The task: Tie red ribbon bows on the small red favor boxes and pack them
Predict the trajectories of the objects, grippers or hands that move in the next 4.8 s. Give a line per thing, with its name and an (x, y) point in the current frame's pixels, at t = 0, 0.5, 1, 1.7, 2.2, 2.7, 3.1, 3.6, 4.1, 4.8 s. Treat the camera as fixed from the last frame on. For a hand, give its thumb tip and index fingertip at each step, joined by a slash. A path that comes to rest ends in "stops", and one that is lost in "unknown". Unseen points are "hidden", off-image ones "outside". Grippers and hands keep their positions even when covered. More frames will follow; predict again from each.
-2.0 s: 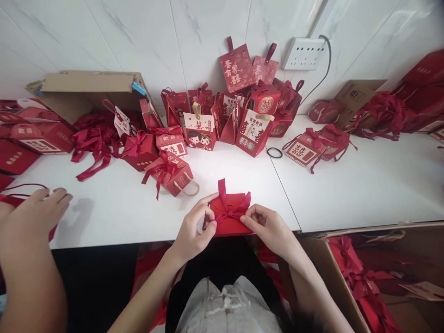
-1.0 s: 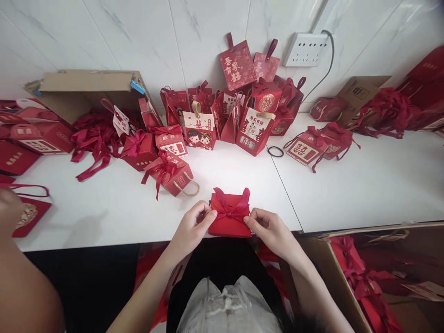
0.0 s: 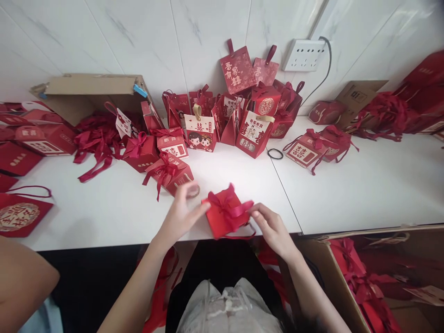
plain red favor box with ribbon bow: (225, 214) (215, 211) (211, 210) stops
left hand: (207, 202)/(199, 185) (204, 208)/(208, 197) (196, 203)/(196, 206) (202, 197)/(199, 199) (194, 209)/(196, 204) (207, 204)/(208, 201) (197, 210)/(202, 204) (204, 204)/(205, 205) (201, 199)/(203, 198) (189, 199)/(190, 195)
right hand: (253, 208)/(247, 220) (230, 233)/(234, 218) (217, 230)/(206, 223) (214, 243)/(209, 238) (212, 239)/(208, 235) (217, 239)/(210, 236) (216, 238)/(210, 236) (211, 241)/(206, 237) (193, 293)/(189, 273) (244, 206)/(247, 221)

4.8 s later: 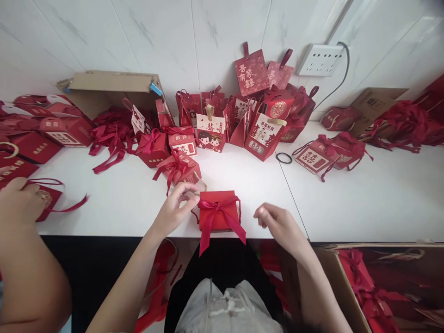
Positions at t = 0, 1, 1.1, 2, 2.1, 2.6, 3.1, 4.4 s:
plain red favor box with ribbon bow: (219, 211) (218, 211) (219, 211) (359, 236) (404, 242) outside outside hidden
left hand: (199, 196)/(199, 192) (203, 201)/(194, 214) (202, 202)/(195, 214) (304, 215)/(283, 224) (302, 189)/(290, 199) (287, 182)/(278, 187) (290, 192)/(280, 194) (284, 197)/(280, 202)
right hand: (253, 207)/(254, 222) (237, 200)/(240, 214) (243, 198)/(243, 208) (326, 246)/(439, 244) (384, 264)/outside unknown

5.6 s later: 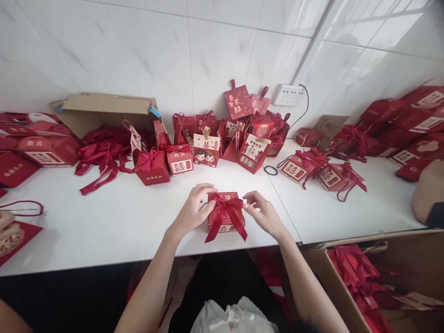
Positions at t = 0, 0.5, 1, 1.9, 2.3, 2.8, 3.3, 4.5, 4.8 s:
red favor box with gold characters and twine handle: (225, 213) (227, 215) (228, 218) (233, 222) (232, 222) (233, 222) (230, 223) stops
left hand: (212, 200)/(218, 193) (217, 203)/(211, 211) (216, 205)/(212, 216) (224, 216)/(223, 213) (221, 211)/(221, 215) (221, 208)/(224, 209) (222, 212)/(227, 212) (219, 217)/(224, 214) (224, 219)/(224, 217)
right hand: (243, 204)/(244, 202) (239, 200)/(247, 212) (243, 205)/(249, 217) (249, 209)/(254, 220) (249, 209)/(254, 219) (249, 208)/(251, 207) (235, 214)/(229, 215) (236, 212)/(230, 220) (231, 212)/(232, 222)

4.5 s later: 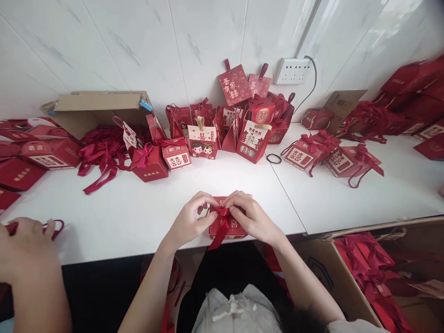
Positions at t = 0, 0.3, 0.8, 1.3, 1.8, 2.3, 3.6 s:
left hand: (214, 212)/(219, 208) (219, 214)/(219, 211) (218, 206)/(223, 202) (218, 206)/(223, 211) (219, 202)/(223, 203) (212, 201)/(218, 197) (213, 204)/(211, 214)
right hand: (231, 206)/(225, 214) (225, 206)/(227, 217) (227, 202)/(226, 213) (225, 203)/(227, 217) (225, 203)/(225, 214) (249, 196)/(245, 202) (238, 237)/(244, 193)

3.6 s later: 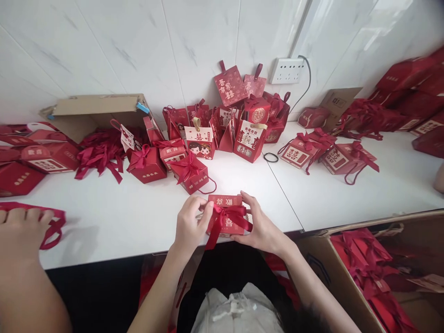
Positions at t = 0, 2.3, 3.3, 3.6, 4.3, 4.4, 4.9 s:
red favor box with gold medallion and red cord: (191, 173) (196, 169) (236, 203) (234, 203) (231, 200) (232, 200) (237, 203)
left hand: (210, 203)/(207, 213) (196, 154)/(198, 152) (228, 205)/(229, 194) (222, 194)/(225, 194) (223, 195)/(221, 189) (225, 196)/(225, 193) (237, 195)/(237, 197)
right hand: (235, 235)/(241, 192) (371, 239)/(364, 239) (246, 223)/(241, 175) (239, 222)/(239, 182) (230, 223)/(237, 188) (231, 223)/(239, 184) (240, 197)/(240, 199)

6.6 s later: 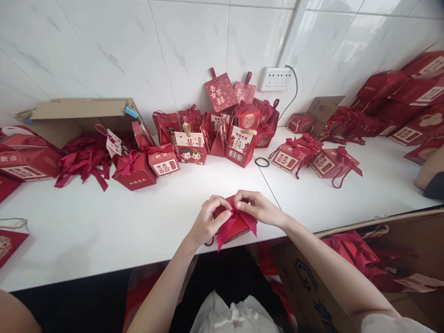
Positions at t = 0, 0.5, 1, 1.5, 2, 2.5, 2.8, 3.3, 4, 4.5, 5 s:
red favor box with gold medallion and red cord: (232, 220) (233, 221) (229, 220) (229, 220) (229, 219) (229, 219) (230, 219) (290, 206) outside hidden hidden
left hand: (230, 210)/(231, 212) (228, 206)/(222, 220) (222, 205)/(219, 221) (211, 203)/(207, 205) (213, 208)/(209, 221) (211, 211)/(211, 222) (213, 210)/(211, 221) (271, 228)/(254, 234) (258, 189)/(253, 195) (260, 190)/(255, 196) (166, 158)/(161, 150)
right hand: (233, 204)/(237, 210) (233, 203)/(232, 206) (243, 198)/(251, 212) (242, 197)/(251, 210) (240, 199)/(250, 211) (241, 205)/(252, 213) (243, 227)/(239, 191) (292, 234)/(305, 218) (431, 315)/outside (367, 291)/(361, 281) unknown

